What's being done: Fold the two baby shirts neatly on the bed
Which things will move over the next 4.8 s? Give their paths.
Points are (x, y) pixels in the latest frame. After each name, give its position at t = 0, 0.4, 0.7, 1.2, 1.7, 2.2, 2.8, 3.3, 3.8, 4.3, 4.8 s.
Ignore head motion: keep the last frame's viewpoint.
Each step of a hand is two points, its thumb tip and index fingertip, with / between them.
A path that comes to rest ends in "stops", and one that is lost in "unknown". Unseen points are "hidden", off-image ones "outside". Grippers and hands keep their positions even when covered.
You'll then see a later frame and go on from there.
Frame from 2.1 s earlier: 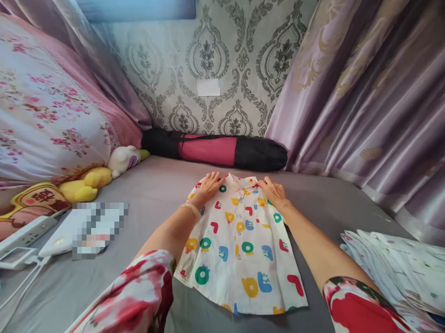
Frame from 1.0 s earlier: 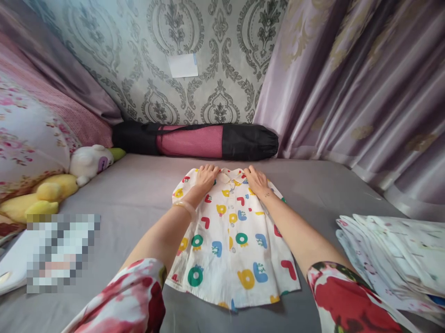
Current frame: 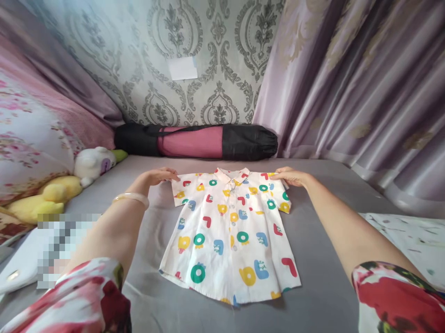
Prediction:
white baby shirt with colorful letters: (231, 228) (231, 229) (231, 229) (233, 230) (230, 224) (229, 227) (229, 227) (228, 224) (227, 223) (226, 223) (224, 220)
left hand: (181, 180)/(178, 178) (182, 181)/(178, 179) (181, 180)/(182, 176) (231, 182)/(227, 175) (208, 191)/(208, 183) (170, 238)/(168, 245) (167, 249)/(163, 251) (224, 230)/(229, 221) (238, 219)/(245, 213) (268, 216)/(258, 210) (297, 205)/(292, 197)
right hand: (268, 180)/(274, 178) (282, 191)/(281, 185) (279, 188)/(278, 184) (234, 180)/(239, 173) (266, 183)/(262, 180) (284, 240)/(295, 258) (285, 260)/(303, 272) (252, 236)/(254, 216) (264, 223)/(258, 211) (283, 243)/(289, 255) (290, 254)/(289, 258)

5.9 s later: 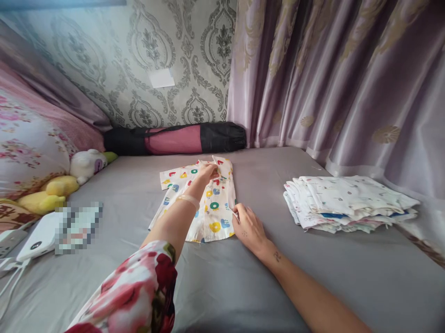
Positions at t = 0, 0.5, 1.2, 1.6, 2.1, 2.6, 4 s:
left hand: (219, 165)/(217, 166) (214, 176)/(215, 168) (196, 186)/(194, 180) stops
right hand: (238, 216)/(233, 215) (226, 218)/(227, 216) (219, 176)/(224, 169) (217, 171)/(225, 165) (209, 172)/(212, 165) (206, 169)/(208, 167) (213, 164)/(217, 159)

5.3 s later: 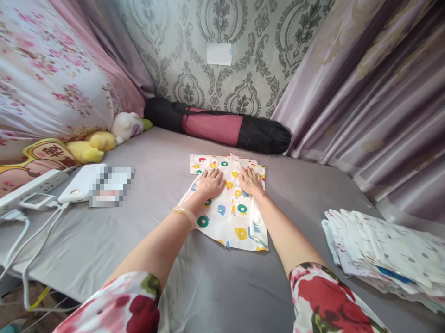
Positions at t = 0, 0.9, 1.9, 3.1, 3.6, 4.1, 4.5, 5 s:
white baby shirt with colorful letters: (229, 198) (231, 200) (230, 196) (237, 199) stops
left hand: (225, 180)/(223, 173) (219, 187)/(216, 181) (196, 186)/(195, 186) (221, 187)/(226, 180) (226, 195)/(225, 183) (226, 191)/(226, 183) (226, 195)/(229, 184) (227, 195)/(231, 182)
right hand: (240, 174)/(242, 167) (234, 168)/(237, 162) (194, 165)/(193, 164) (240, 167)/(241, 159) (224, 166)/(226, 160) (224, 160)/(228, 155) (224, 160)/(229, 155) (217, 163)/(219, 157)

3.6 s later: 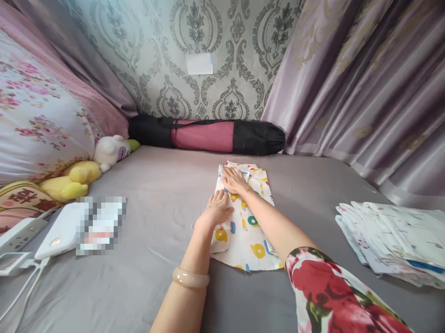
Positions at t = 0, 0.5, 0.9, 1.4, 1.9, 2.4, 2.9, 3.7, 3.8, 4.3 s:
right hand: (223, 176)/(224, 169) (222, 170)/(225, 164) (222, 169)/(226, 163) (216, 174)/(217, 167) (228, 175)/(229, 168) (238, 168)/(241, 162) (242, 166)/(247, 163) (230, 180)/(229, 173) (231, 179)/(229, 173) (251, 197)/(256, 187)

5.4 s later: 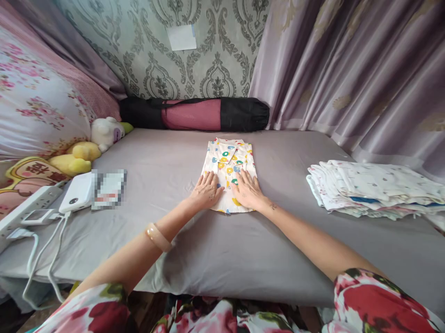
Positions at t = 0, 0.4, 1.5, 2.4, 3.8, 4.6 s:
white baby shirt with colorful letters: (230, 175) (230, 175) (229, 174) (230, 172) (231, 165) (231, 168)
left hand: (223, 188)/(218, 177) (223, 193)/(220, 181) (197, 199)/(204, 203) (205, 194)/(210, 192) (211, 180)/(207, 178) (208, 184)/(209, 181)
right hand: (233, 184)/(236, 173) (227, 191)/(229, 178) (262, 201)/(250, 197) (258, 197)/(249, 195) (251, 184)/(255, 183) (254, 190)/(250, 189)

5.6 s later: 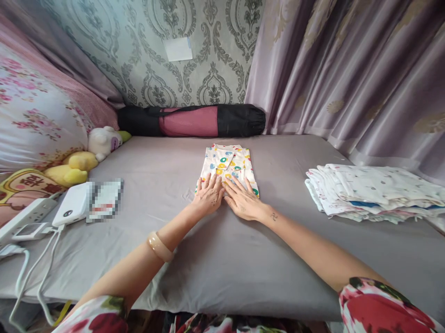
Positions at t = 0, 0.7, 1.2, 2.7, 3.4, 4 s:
left hand: (223, 190)/(221, 178) (225, 190)/(223, 180) (224, 191)/(221, 180) (228, 195)/(226, 182) (226, 194)/(223, 197) (200, 191)/(215, 185)
right hand: (225, 199)/(222, 185) (230, 195)/(225, 183) (233, 194)/(228, 182) (229, 195)/(225, 182) (229, 196)/(225, 185) (255, 189)/(239, 181)

